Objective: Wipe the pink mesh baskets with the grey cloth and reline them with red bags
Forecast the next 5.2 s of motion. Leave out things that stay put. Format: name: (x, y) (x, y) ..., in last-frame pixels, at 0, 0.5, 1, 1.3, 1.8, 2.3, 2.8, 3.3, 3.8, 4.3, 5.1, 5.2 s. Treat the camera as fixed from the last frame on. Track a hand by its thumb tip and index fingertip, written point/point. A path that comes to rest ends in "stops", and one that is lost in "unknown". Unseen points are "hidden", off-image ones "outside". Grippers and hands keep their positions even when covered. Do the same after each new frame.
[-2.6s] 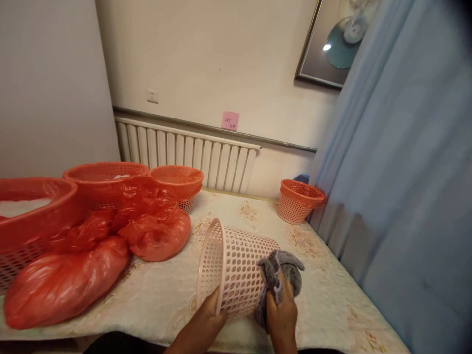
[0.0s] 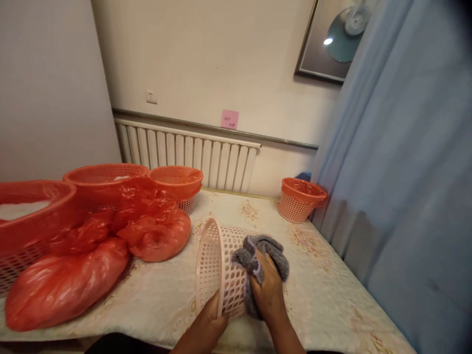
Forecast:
grey cloth: (262, 263) (274, 278) (242, 265) (243, 266) (279, 272) (241, 269) (244, 267) (278, 268) (243, 271) (244, 265) (243, 280) (240, 272)
left hand: (229, 316)/(242, 284) (229, 326)/(248, 295) (216, 346)/(241, 316) (230, 313)/(239, 278) (229, 320)/(244, 286) (221, 337)/(241, 320) (231, 324)/(241, 286) (228, 325)/(245, 291) (222, 336)/(243, 311) (231, 317)/(241, 282) (225, 332)/(243, 313) (220, 338)/(240, 321)
right hand: (252, 272)/(253, 250) (263, 296)/(268, 274) (227, 283)/(228, 256) (230, 287)/(229, 259) (277, 277)/(279, 261) (229, 292)/(230, 264) (232, 291)/(231, 262) (276, 270)/(277, 256) (230, 295)/(230, 266) (232, 282)/(229, 256) (234, 306)/(235, 276) (230, 293)/(230, 263)

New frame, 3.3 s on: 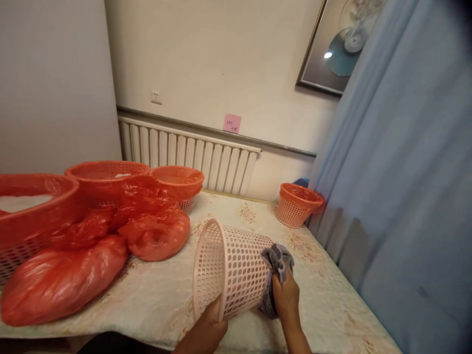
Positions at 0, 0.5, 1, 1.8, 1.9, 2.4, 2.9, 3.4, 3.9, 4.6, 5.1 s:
pink mesh basket: (236, 269) (237, 268) (237, 269) (237, 267) (237, 267) (238, 269) (236, 269) (240, 268) (242, 280) stops
grey cloth: (277, 270) (244, 271) (246, 265) (244, 279) (242, 271) (245, 265) (279, 266) (247, 282) (248, 286) (284, 281) (250, 281)
left hand: (228, 323)/(245, 291) (222, 334)/(242, 310) (231, 315)/(241, 281) (224, 330)/(243, 312) (219, 337)/(239, 320) (231, 320)/(243, 290) (226, 330)/(246, 301) (226, 337)/(246, 319) (231, 349)/(246, 317) outside/(250, 310) outside/(246, 327)
right hand: (275, 272)/(276, 258) (231, 293)/(231, 265) (233, 281)/(231, 255) (234, 305)/(237, 275) (231, 291)/(232, 262) (233, 283)/(234, 256) (272, 268)/(274, 252) (231, 311)/(236, 279) (232, 313)/(235, 282) (280, 284)/(282, 267) (239, 299)/(237, 268)

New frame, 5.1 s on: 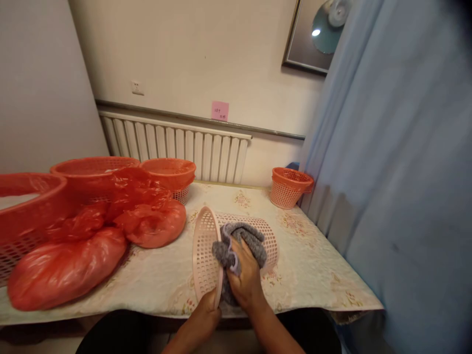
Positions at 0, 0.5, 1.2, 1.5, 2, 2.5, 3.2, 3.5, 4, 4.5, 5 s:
grey cloth: (240, 249) (245, 245) (260, 258) (241, 248) (241, 241) (271, 243) (236, 245) (239, 248) (270, 252) (238, 247) (238, 246)
left hand: (221, 315)/(240, 289) (233, 281)/(236, 252) (237, 285)/(246, 260) (229, 310)/(248, 281) (237, 297)/(245, 262) (231, 300)/(245, 262) (220, 316)/(241, 288) (230, 294)/(238, 262) (229, 296)/(243, 268) (220, 309)/(239, 285) (226, 286)/(234, 259)
right hand: (231, 265)/(228, 239) (236, 254)/(232, 233) (254, 270)/(257, 252) (230, 263)/(231, 240) (234, 248)/(227, 229) (270, 244)/(270, 234) (229, 258)/(224, 237) (228, 268)/(227, 243) (268, 255)/(271, 242) (227, 264)/(226, 240) (229, 255)/(226, 234)

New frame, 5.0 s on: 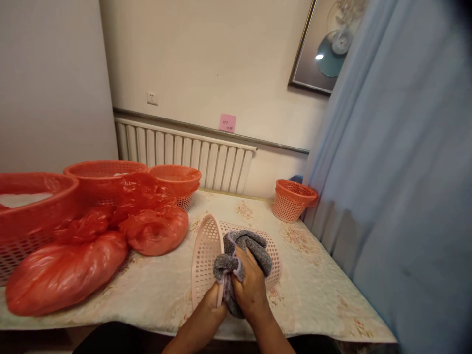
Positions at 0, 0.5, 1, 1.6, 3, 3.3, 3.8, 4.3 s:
grey cloth: (243, 260) (273, 271) (244, 257) (249, 255) (245, 259) (275, 262) (240, 257) (247, 258)
left hand: (228, 302)/(237, 273) (228, 313)/(246, 283) (219, 329)/(243, 297) (229, 301)/(240, 269) (228, 308)/(239, 269) (229, 309)/(244, 272) (217, 322)/(240, 291) (232, 299)/(241, 273)
right hand: (234, 269)/(231, 246) (272, 275)/(274, 261) (233, 273)/(231, 248) (242, 259)/(238, 240) (240, 263)/(236, 243) (272, 262)/(272, 251) (231, 274)/(227, 250) (237, 268)/(232, 247)

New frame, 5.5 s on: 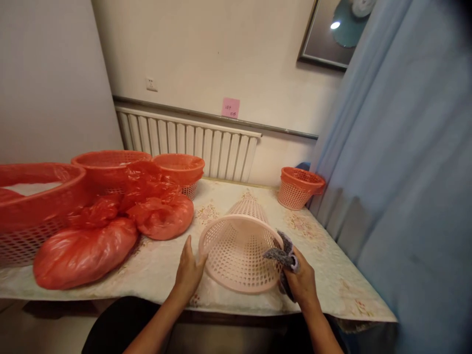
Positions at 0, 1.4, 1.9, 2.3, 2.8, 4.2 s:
pink mesh basket: (243, 246) (241, 258) (241, 258) (249, 257) (249, 258) (257, 262)
grey cloth: (284, 258) (245, 278) (230, 287) (257, 277) (243, 280) (259, 281)
left hand: (206, 251)/(195, 237) (206, 295)/(205, 287) (206, 298)/(204, 288) (219, 278)/(214, 266) (216, 296)/(214, 297) (227, 289)/(226, 287)
right hand: (283, 259)/(284, 243) (239, 292)/(229, 283) (215, 295)/(210, 280) (245, 287)/(241, 287) (235, 288)/(227, 278) (251, 290)/(245, 291)

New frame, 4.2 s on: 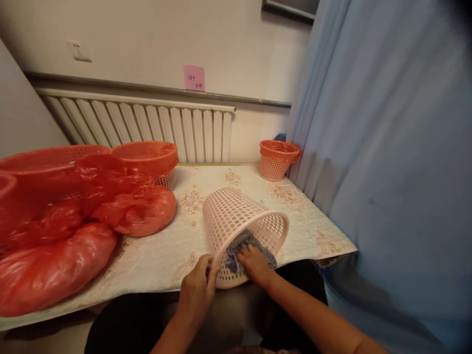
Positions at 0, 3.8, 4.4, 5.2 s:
pink mesh basket: (242, 235) (225, 240) (227, 237) (241, 253)
grey cloth: (248, 250) hidden (263, 235) (221, 232)
left hand: (216, 266)/(216, 264) (211, 266)/(206, 279) (188, 250)/(186, 262) (192, 261)/(192, 271)

